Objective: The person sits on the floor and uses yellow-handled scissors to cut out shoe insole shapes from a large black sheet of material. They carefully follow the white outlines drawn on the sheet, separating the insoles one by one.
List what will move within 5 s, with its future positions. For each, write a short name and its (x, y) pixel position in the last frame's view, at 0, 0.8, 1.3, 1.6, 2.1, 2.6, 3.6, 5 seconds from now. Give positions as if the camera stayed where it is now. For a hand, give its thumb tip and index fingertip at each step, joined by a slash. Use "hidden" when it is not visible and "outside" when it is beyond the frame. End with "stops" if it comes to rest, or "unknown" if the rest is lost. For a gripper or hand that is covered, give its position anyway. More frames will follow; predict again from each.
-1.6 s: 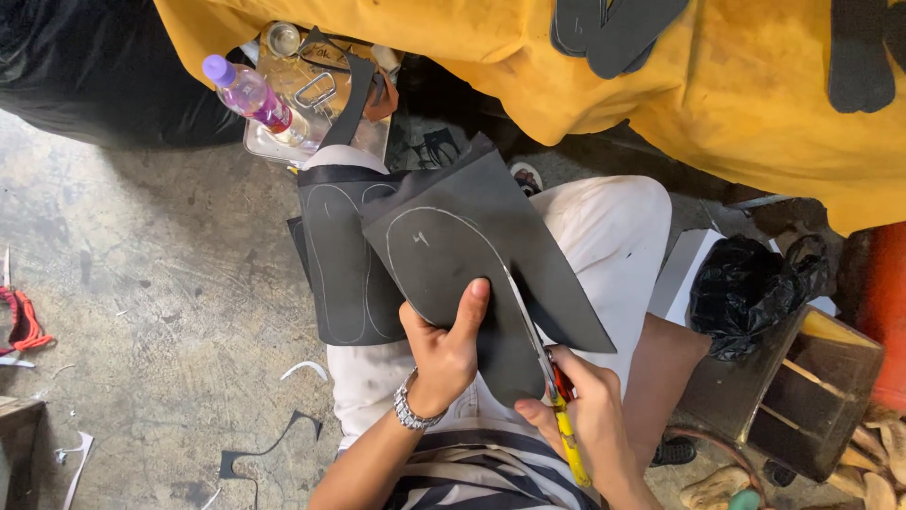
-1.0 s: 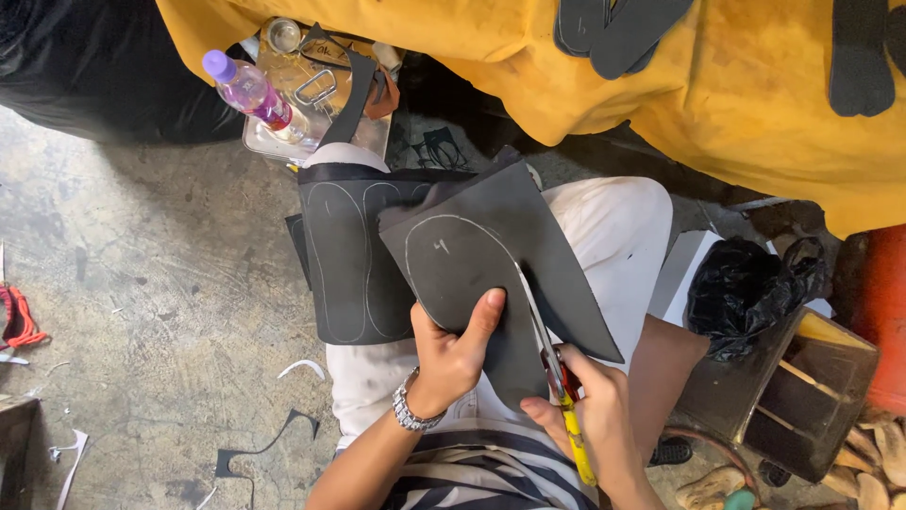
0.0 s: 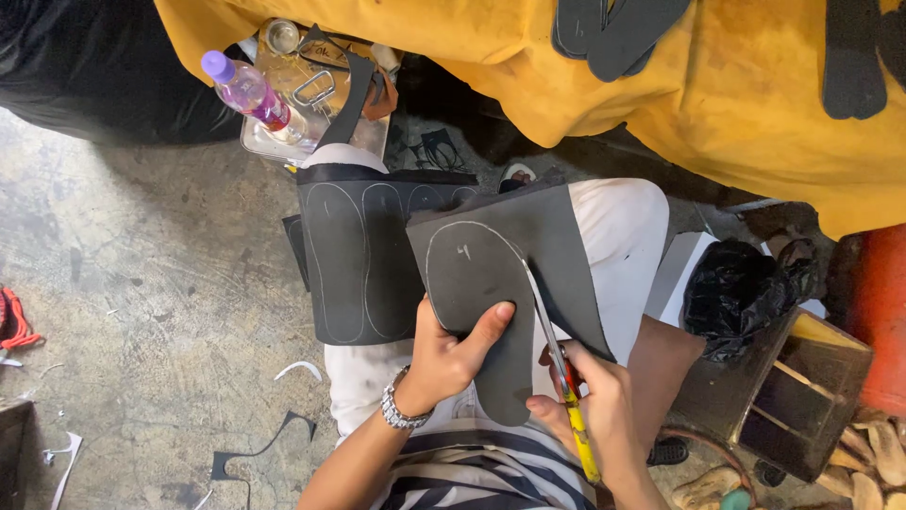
black insole: (484, 303) (479, 314) (487, 323) (477, 326) (481, 340) (476, 348) (463, 343) (401, 334)
left hand: (506, 304)/(500, 309) (501, 304)/(478, 329) (509, 315)/(472, 347) (505, 316)/(465, 340) (507, 315)/(456, 343) (513, 325)/(453, 342) (444, 303)/(440, 324) (504, 328)/(518, 348)

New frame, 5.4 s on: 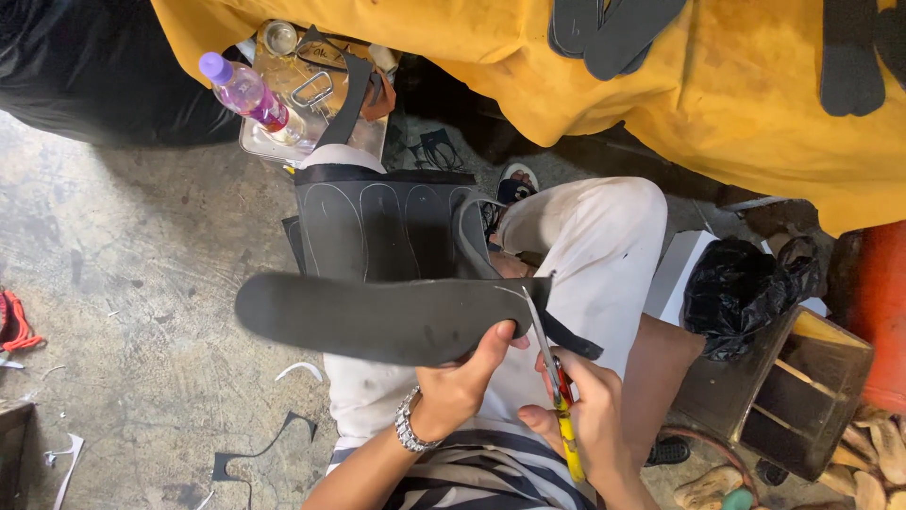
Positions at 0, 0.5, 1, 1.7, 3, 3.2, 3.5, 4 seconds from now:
black insole: (385, 319) (381, 313) (387, 282) (398, 259) (421, 233) (428, 234) (438, 231) (432, 236)
left hand: (505, 325)/(514, 347) (509, 332)/(515, 353) (507, 317)/(512, 348) (518, 323)/(507, 359) (502, 309)/(499, 307) (505, 318)/(501, 319) (504, 318)/(499, 307) (474, 282)/(449, 317)
right hand: (523, 413)/(541, 376) (524, 417)/(543, 377) (526, 422)/(538, 376) (534, 417)/(544, 372) (527, 413)/(552, 380) (528, 411)/(549, 375) (531, 407)/(560, 382) (517, 412)/(551, 380)

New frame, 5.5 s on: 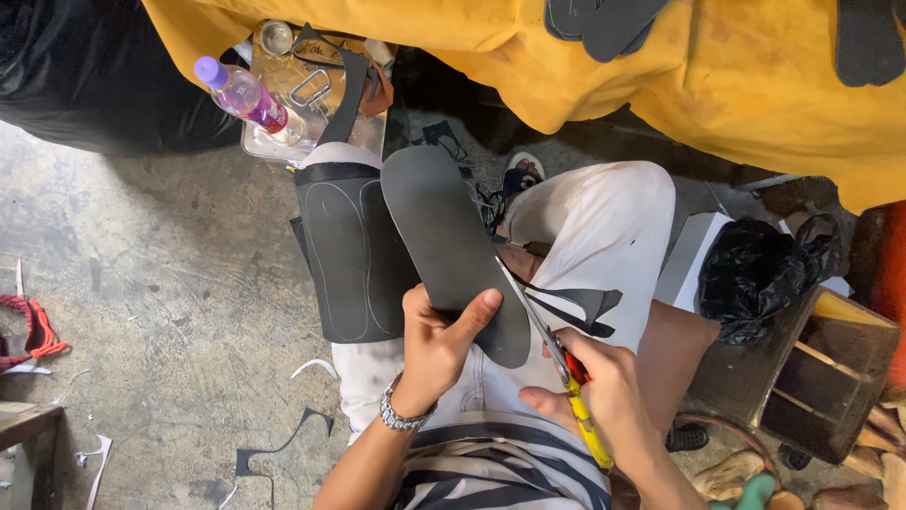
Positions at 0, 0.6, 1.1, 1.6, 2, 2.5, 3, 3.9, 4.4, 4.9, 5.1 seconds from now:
yellow-handled scissors: (562, 364) (559, 360) (554, 363) (550, 363) (547, 362) (544, 360) (542, 357) (583, 254) (600, 228) (589, 237) (597, 241)
black insole: (453, 252) (456, 264) (453, 257) (464, 280) (469, 284) (469, 284) (475, 285) (459, 210) outside (631, 6) (631, 6)
black offcut scrap: (583, 305) (587, 299) (592, 284) (587, 302) (583, 323) (592, 305) (600, 262) (624, 215) (624, 215) (624, 215) (528, 228)
left hand: (495, 292)/(469, 323) (501, 297)/(487, 318) (451, 263)/(453, 276) (461, 272)/(465, 281) (466, 276)/(468, 281) (468, 276)/(476, 268) (475, 275)/(483, 273) (447, 207)/(435, 189) (605, 5)/(580, 1) (684, 19)/(689, 28) (554, 152)/(557, 147)
right hand: (519, 396)/(553, 359) (517, 386)/(556, 359) (511, 392)/(557, 372) (506, 393)/(546, 369) (498, 389)/(537, 352) (495, 379)/(536, 354) (496, 372)/(545, 358) (574, 256)/(556, 260) (590, 219)/(574, 224) (588, 233)/(565, 240) (600, 235)/(569, 234)

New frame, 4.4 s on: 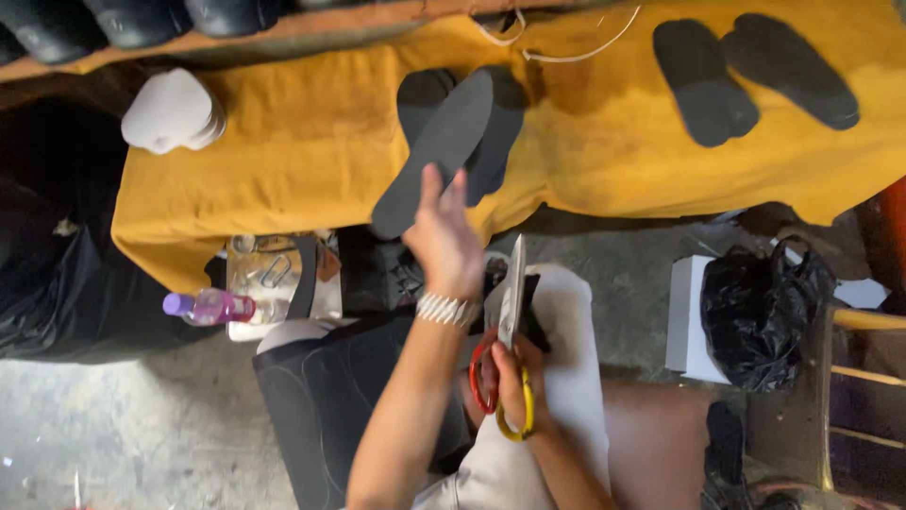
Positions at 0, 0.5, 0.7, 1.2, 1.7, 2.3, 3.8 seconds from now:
yellow-handled scissors: (505, 347) (512, 350) (518, 353) (476, 333) (514, 419) outside outside
black insole: (437, 149) (477, 159) (477, 159) (477, 159) (477, 159) (477, 159) hidden
large black sheet with white outlines: (340, 404) (340, 404) (340, 404) (340, 404) (340, 404) (345, 388) (355, 390)
black offcut scrap: (529, 309) (529, 309) (447, 362) (505, 319) (399, 324) (399, 324) hidden
left hand: (435, 181)/(428, 174) (488, 180)/(496, 184) (416, 312)/(420, 306) outside (401, 493)/(416, 469) (386, 464)/(370, 424) (416, 423)/(425, 459)
right hand: (492, 342)/(482, 349) (507, 347)/(493, 357) (515, 349)/(493, 352) (458, 324)/(455, 329) (497, 431)/(489, 407) outside outside

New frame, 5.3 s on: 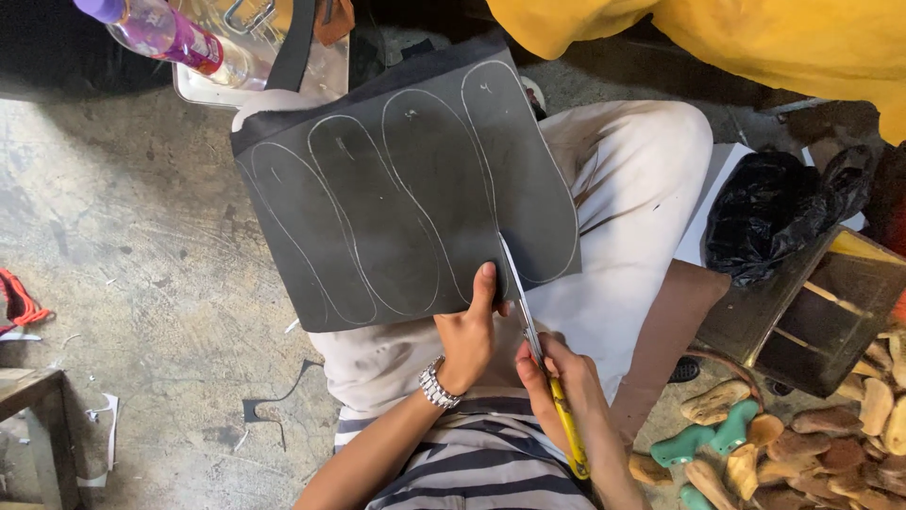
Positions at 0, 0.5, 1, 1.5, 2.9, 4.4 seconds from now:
yellow-handled scissors: (538, 351) (532, 344) (526, 335) (529, 322) (537, 281) (542, 237)
large black sheet with white outlines: (411, 191) (406, 187) (412, 186) (420, 195) (416, 218) (395, 198)
left hand: (490, 264)/(486, 311) (485, 268)/(484, 315) (486, 273)/(483, 314) (490, 281)/(485, 311) (443, 129)/(413, 91) (465, 81)/(424, 101)
right hand: (521, 356)/(522, 363) (513, 349)/(515, 357) (508, 338)/(507, 341) (508, 326)/(506, 334) (512, 293)/(540, 308) (511, 248)/(560, 269)

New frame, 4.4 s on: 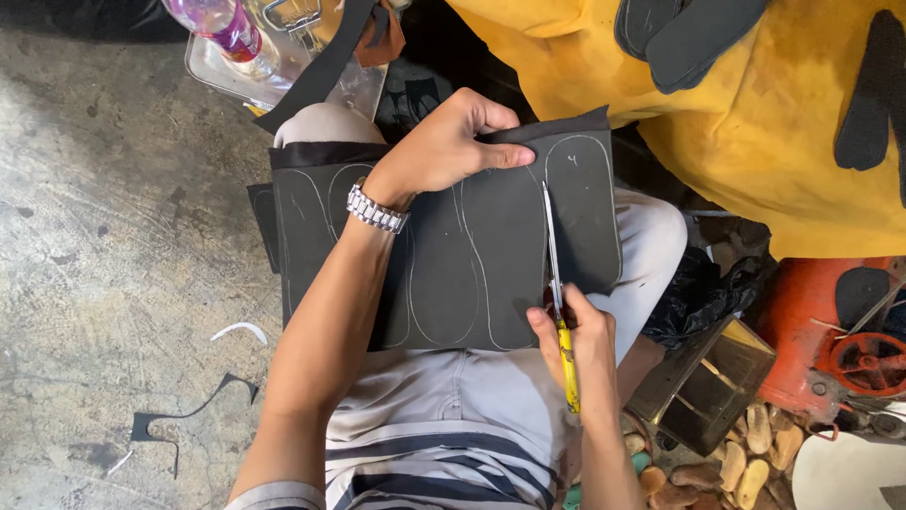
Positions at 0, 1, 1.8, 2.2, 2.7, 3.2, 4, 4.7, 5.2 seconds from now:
yellow-handled scissors: (558, 300) (563, 260) (569, 258) (570, 249) (570, 246) (581, 291) (674, 376) (570, 388) (577, 421)
large black sheet with white outlines: (446, 244) (453, 253) (461, 254) (457, 262) (452, 261) (452, 266) (416, 271) stops
black strip with one insole outline: (580, 213) (580, 213) (604, 201) (612, 209) (611, 210) (620, 247) (646, 263) (549, 397) (541, 395)
left hand: (538, 158)/(497, 165) (553, 191)/(580, 133) (568, 200)/(577, 180) (576, 212)/(583, 191) (572, 214)/(579, 193) (579, 232)/(597, 222) (562, 269)/(527, 287) (555, 370)/(552, 342) (555, 358)/(540, 346)
right hand: (529, 305)/(568, 331) (538, 273)/(556, 277) (540, 267)/(562, 278) (542, 260)/(565, 266) (541, 261)/(563, 263) (555, 310)/(565, 295) (682, 399)/(633, 346) (531, 390)/(548, 393) (554, 461)/(550, 391)

